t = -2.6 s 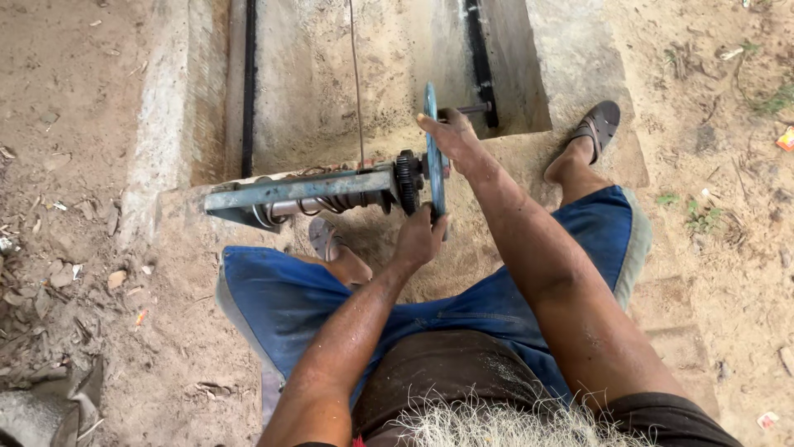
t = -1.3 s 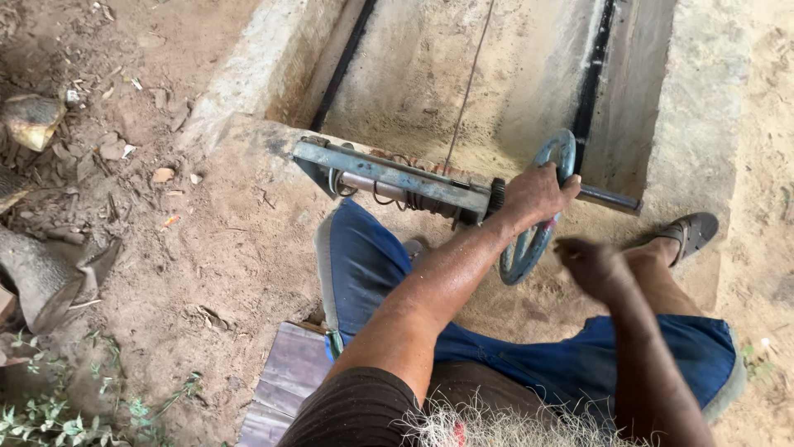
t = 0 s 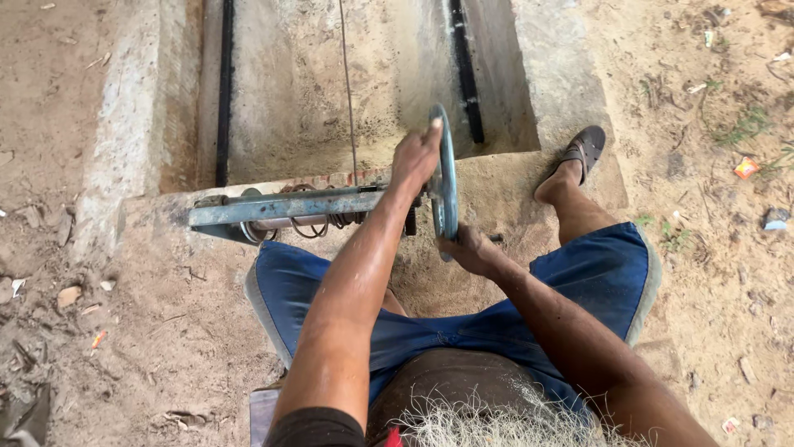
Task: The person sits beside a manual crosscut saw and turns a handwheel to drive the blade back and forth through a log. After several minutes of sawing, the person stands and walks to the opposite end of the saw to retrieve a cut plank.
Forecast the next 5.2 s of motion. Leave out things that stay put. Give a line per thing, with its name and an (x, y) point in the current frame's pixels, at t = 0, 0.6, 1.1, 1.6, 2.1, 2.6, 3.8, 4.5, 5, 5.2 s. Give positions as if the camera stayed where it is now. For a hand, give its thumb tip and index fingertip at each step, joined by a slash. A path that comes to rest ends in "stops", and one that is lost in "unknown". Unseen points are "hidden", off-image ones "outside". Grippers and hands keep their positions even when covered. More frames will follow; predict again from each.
left hand: (437, 120)/(436, 148) (465, 212)/(444, 201) (450, 262)/(445, 255) (449, 123)/(433, 130) (463, 171)/(441, 165) (466, 254)/(449, 236) (472, 215)/(456, 212) (428, 158)/(422, 160) (462, 118)/(441, 132) (463, 122)/(441, 132)
right hand: (436, 239)/(444, 246) (460, 166)/(454, 176) (440, 168)/(444, 174) (441, 246)/(445, 237) (471, 223)/(468, 228) (464, 161)/(478, 183) (471, 121)/(459, 135) (439, 232)/(442, 237) (432, 269)/(444, 254) (432, 268)/(441, 251)

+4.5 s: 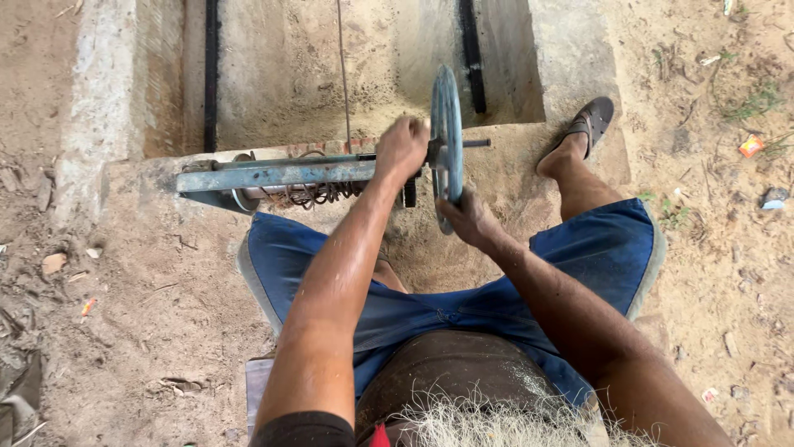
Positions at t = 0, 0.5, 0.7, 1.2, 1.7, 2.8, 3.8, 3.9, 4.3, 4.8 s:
left hand: (429, 120)/(421, 123) (465, 78)/(443, 93) (466, 82)/(442, 93) (469, 118)/(447, 119) (471, 195)/(448, 175) (435, 100)/(432, 116) (475, 169)/(460, 166) (475, 193)/(464, 194) (447, 219)/(444, 205) (479, 78)/(461, 117)
right hand: (438, 198)/(440, 204) (429, 236)/(441, 222) (429, 235)/(439, 219) (452, 230)/(463, 218) (459, 87)/(463, 84) (446, 153)/(465, 112) (483, 135)/(483, 134) (469, 112)/(473, 113) (453, 141)/(458, 135) (443, 211)/(446, 202)

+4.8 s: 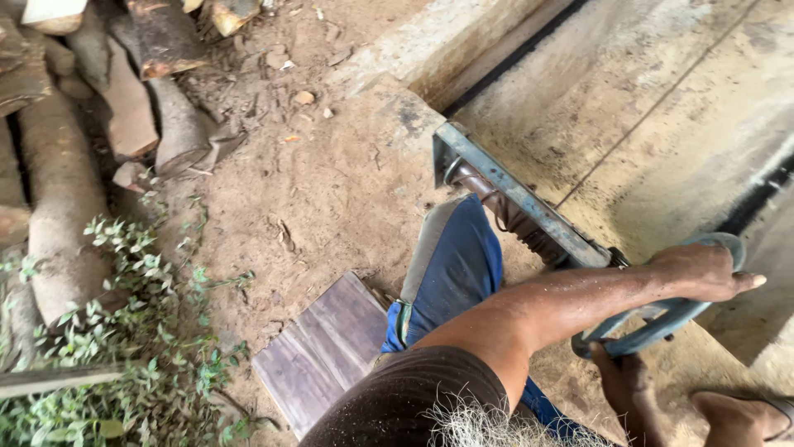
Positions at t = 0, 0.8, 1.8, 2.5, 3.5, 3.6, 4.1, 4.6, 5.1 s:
left hand: (779, 289)/(713, 297) (688, 344)/(670, 329) (708, 269)/(683, 264) (698, 319)/(680, 307) (639, 288)/(632, 278) (667, 272)/(656, 260) (719, 285)/(684, 267) (653, 337)/(642, 307) (593, 337)/(597, 328)
right hand: (589, 341)/(596, 337) (763, 289)/(752, 290) (644, 329)/(660, 316) (715, 330)/(715, 316) (631, 316)/(626, 322) (611, 326)/(608, 331) (573, 347)/(579, 345) (740, 259)/(721, 262) (662, 283)/(673, 291)

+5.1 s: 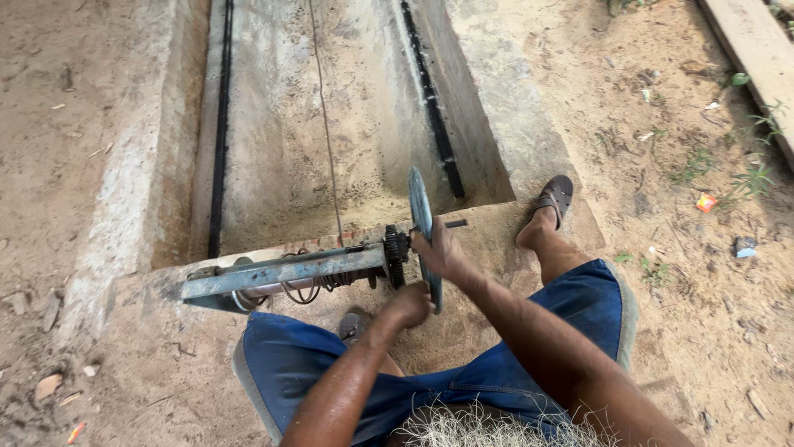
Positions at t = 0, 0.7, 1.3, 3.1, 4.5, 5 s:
left hand: (430, 299)/(427, 289) (436, 190)/(415, 198) (449, 250)/(430, 244) (447, 222)/(450, 226) (421, 182)/(419, 203) (444, 220)/(418, 208)
right hand: (415, 233)/(427, 228) (421, 277)/(425, 265) (436, 187)/(443, 179) (463, 264)/(447, 248) (426, 270)/(430, 254) (454, 292)/(456, 296)

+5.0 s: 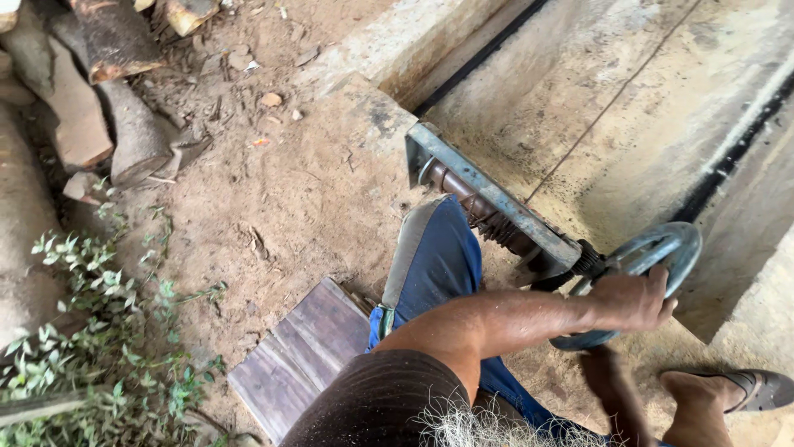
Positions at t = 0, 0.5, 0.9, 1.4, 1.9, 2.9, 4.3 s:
left hand: (672, 307)/(657, 271) (625, 341)/(620, 307) (580, 355)/(581, 338) (663, 259)/(646, 257) (702, 278)/(668, 285) (593, 360)/(588, 348) (674, 317)/(656, 299)
right hand: (579, 352)/(574, 355) (691, 262)/(698, 255) (649, 272)/(667, 279) (600, 315)/(629, 307) (590, 335)/(610, 322) (662, 280)/(666, 271) (709, 307)/(693, 305)

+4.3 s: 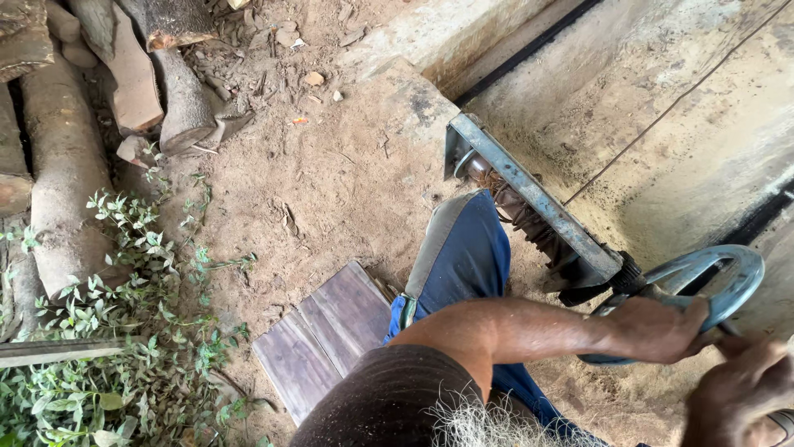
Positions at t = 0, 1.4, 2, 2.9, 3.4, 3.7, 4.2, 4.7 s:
blue metal handwheel with crank handle: (672, 304) (656, 303) (668, 301) (660, 308) (669, 311) (679, 313) stops
left hand: (720, 344)/(701, 322) (723, 329)/(685, 298) (654, 368)/(639, 355) (792, 279)/(732, 286) (746, 312)/(706, 306) (688, 346)/(677, 318) (596, 371)/(591, 355) (700, 286)/(684, 274)
right hand: (762, 339)/(742, 334) (566, 353)/(568, 350) (725, 272)/(725, 277) (620, 329)/(642, 320) (713, 368)/(651, 336) (755, 313)/(712, 301) (706, 290)/(704, 290) (639, 330)/(638, 334)

